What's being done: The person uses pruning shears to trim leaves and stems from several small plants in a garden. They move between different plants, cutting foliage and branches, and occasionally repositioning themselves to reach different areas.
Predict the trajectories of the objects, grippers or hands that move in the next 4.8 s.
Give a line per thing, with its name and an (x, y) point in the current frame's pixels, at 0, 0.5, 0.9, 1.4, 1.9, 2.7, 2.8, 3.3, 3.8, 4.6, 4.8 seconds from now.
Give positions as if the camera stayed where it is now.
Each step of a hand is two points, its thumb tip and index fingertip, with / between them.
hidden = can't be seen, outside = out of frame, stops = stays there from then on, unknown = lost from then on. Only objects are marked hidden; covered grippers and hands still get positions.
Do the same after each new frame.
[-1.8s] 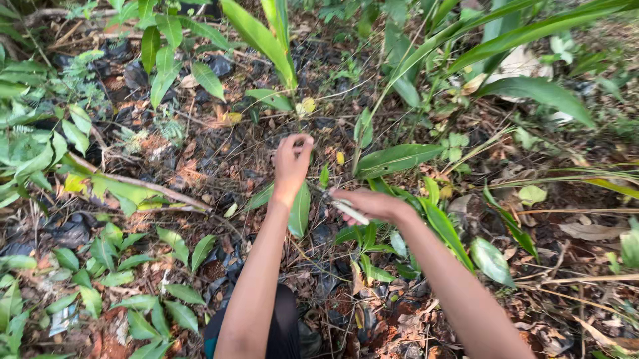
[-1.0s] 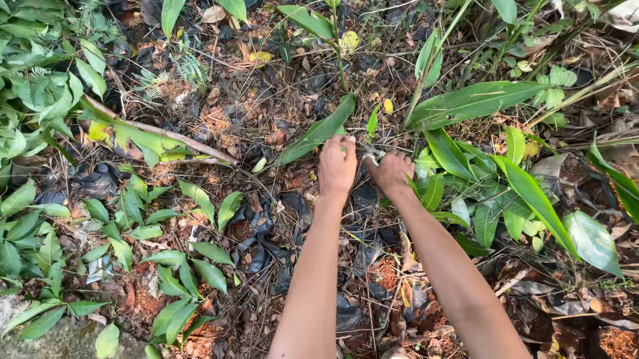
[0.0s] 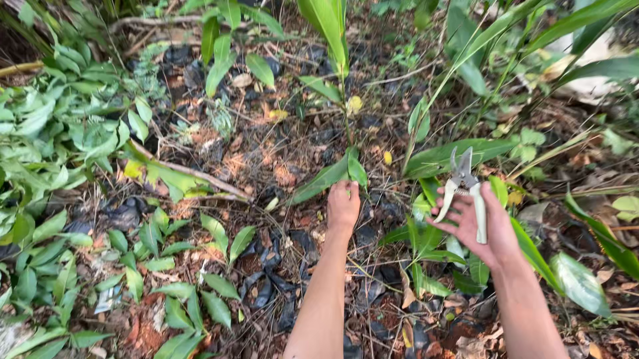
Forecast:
white-handled pruning shears: (463, 183) (470, 183) (406, 186) (406, 190) (418, 178) (431, 191) (429, 191) (430, 185) (438, 179) stops
left hand: (354, 183)/(350, 185) (369, 187)/(363, 183) (394, 200)/(394, 188) (398, 198)/(390, 176) (404, 201)/(398, 186) (404, 202)/(395, 178) (405, 206)/(395, 179) (407, 205)/(399, 174) (412, 182)/(405, 167) (407, 188)/(401, 169) (407, 187)/(400, 170)
right hand: (485, 181)/(440, 188) (491, 185)/(443, 196) (407, 203)/(403, 197) (399, 204)/(412, 190) (413, 192)/(409, 184) (428, 205)/(412, 196) (428, 206)/(412, 197) (429, 203)/(415, 189) (436, 195)/(418, 181) stops

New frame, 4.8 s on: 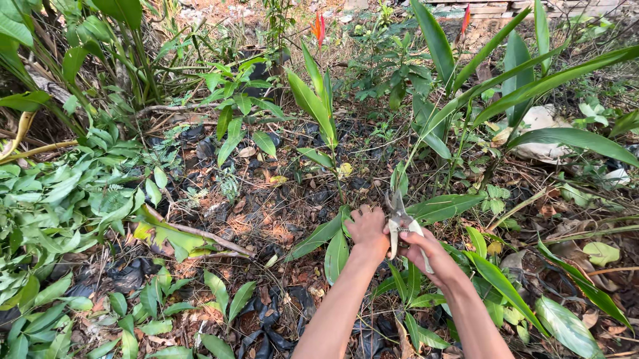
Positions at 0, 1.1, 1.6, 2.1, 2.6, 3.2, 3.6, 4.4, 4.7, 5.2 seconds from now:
white-handled pruning shears: (401, 219) (393, 221) (426, 239) (465, 141) outside outside outside outside outside outside
left hand: (384, 233)/(376, 219) (380, 233)/(374, 221) (361, 196)/(363, 186) (331, 246)/(328, 234) outside outside outside outside outside outside
right hand: (402, 234)/(387, 225) (394, 237)/(379, 224) (434, 244)/(415, 245) (510, 141)/(483, 174) outside outside outside outside outside outside

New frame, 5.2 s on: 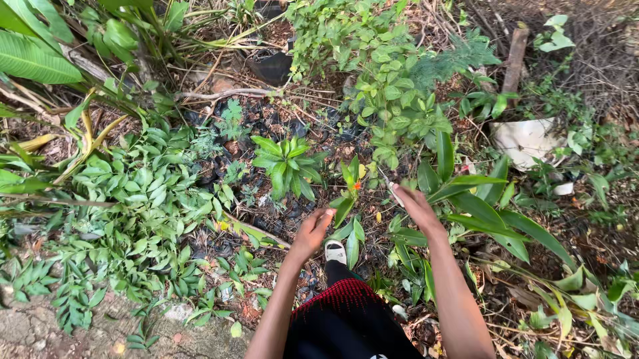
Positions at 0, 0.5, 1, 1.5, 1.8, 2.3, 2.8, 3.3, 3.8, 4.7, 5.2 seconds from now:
white-handled pruning shears: (392, 187) (384, 207) (380, 204) (384, 213) (456, 243) (454, 180) (394, 181) (411, 198) (383, 199) (356, 195) (354, 192)
leafy shrub branch: (389, 95) (389, 95) (389, 95) (389, 95) (389, 95) (389, 95) (389, 95) (388, 112) (371, 110) (364, 102) (360, 105)
left hand: (328, 215)/(334, 212) (315, 194)/(321, 193) (346, 202)/(343, 198) (347, 204)/(344, 201) (344, 210)/(340, 200) (346, 207)/(345, 197) (353, 199)/(352, 190) (383, 210)/(387, 213) (360, 219)/(360, 222) (334, 214)/(336, 215) (330, 216)/(332, 219)
right hand: (395, 188)/(392, 192) (393, 202)/(386, 220) (385, 206)/(379, 217) (392, 219)/(388, 226) (461, 240)/(463, 259) (464, 171)/(447, 180) (406, 179)/(406, 201) (420, 200)/(408, 205) (389, 195)/(386, 196) (362, 190)/(363, 212) (357, 190)/(355, 199)

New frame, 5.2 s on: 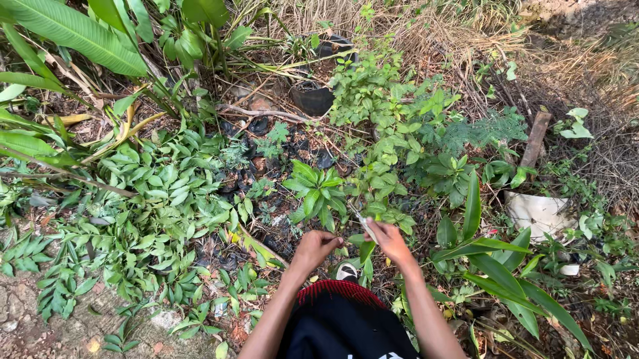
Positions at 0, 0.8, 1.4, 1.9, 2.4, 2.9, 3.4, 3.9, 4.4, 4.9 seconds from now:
white-handled pruning shears: (364, 223) (504, 216) (475, 186) (379, 213) (370, 225) (384, 216) (441, 184) (453, 227) (455, 274) (389, 221)
leafy shrub branch: (384, 145) (435, 90) (423, 129) (364, 134) (368, 140) (435, 75) (435, 75) (435, 75) (429, 65) (406, 123)
leafy sprig: hidden hidden hidden hidden (362, 233) (354, 230) (349, 215) hidden hidden hidden
left hand: (340, 242)/(340, 245) (312, 243)/(303, 228) (357, 215)/(357, 208) (349, 214)/(347, 205) (348, 226)/(349, 225) (336, 226)/(337, 222) (346, 222)/(337, 203) (400, 129)/(431, 158) (381, 135)/(392, 131) (349, 218)/(357, 224)
right hand: (369, 223)/(364, 231) (507, 223)/(501, 227) (480, 178)/(468, 181) (390, 224)/(383, 221) (379, 212)/(368, 225) (392, 213)/(381, 228) (453, 180)/(435, 189) (467, 224)/(444, 230) (469, 269)/(446, 278) (398, 214)/(386, 225)

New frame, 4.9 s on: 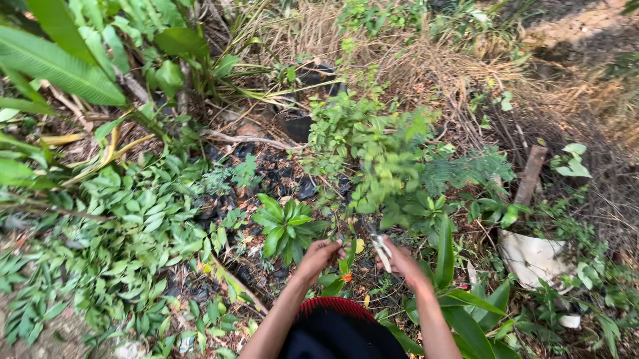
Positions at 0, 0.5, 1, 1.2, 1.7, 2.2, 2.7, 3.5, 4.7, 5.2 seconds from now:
white-handled pruning shears: (380, 247) (349, 232) (399, 264) (448, 242) (398, 168) (356, 229) (351, 278) (352, 242) (414, 271) (416, 286)
leafy shrub branch: (379, 155) (371, 164) (390, 104) (390, 104) (390, 104) (355, 152) (344, 169) (344, 160) (363, 106) (360, 110)
left hand: (339, 242)/(347, 247) (332, 259)/(336, 266) (328, 259)/(326, 258) (327, 260)/(315, 239) (338, 258)/(332, 238) (311, 215)/(316, 208) (337, 246)/(335, 249) (325, 260)/(329, 254) (392, 148)/(366, 135) (338, 139)/(344, 136)
right hand: (388, 241)/(377, 251) (359, 226)/(350, 243) (404, 253)/(390, 264) (461, 239)/(438, 245) (394, 183)/(407, 154) (356, 243)/(352, 207) (351, 293)/(352, 260) (358, 229)/(351, 247) (423, 267)/(407, 274) (426, 282)/(410, 288)

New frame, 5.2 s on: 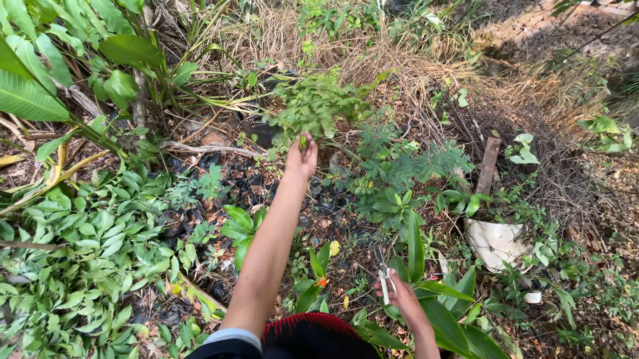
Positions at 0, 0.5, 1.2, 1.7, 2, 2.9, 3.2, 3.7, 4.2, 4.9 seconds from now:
white-handled pruning shears: (384, 276) (348, 245) (304, 211) (336, 231) (365, 254) (320, 305) (296, 310) (309, 301) (339, 230) (363, 203)
leafy shrub branch: (318, 105) (310, 161) (286, 146) (329, 81) stops
leafy sprig: hidden (296, 222) (279, 230) (299, 256) (268, 252) hidden hidden hidden hidden hidden
left hand: (297, 135)/(304, 132) (290, 241)/(297, 242) (273, 251)/(280, 252) (264, 252)/(270, 248) (250, 250)/(240, 241) (225, 307)/(219, 286) (192, 313)/(187, 292) (199, 303)/(197, 284) (227, 274)/(224, 256) (300, 143)/(301, 112)
right hand: (393, 272)/(379, 279) (354, 233)/(343, 247) (304, 200)/(304, 219) (342, 222)/(331, 237) (370, 245)/(360, 256) (328, 302)/(319, 302) (306, 308)/(288, 311) (318, 301)/(300, 305) (346, 226)/(333, 234) (369, 196)/(359, 204)

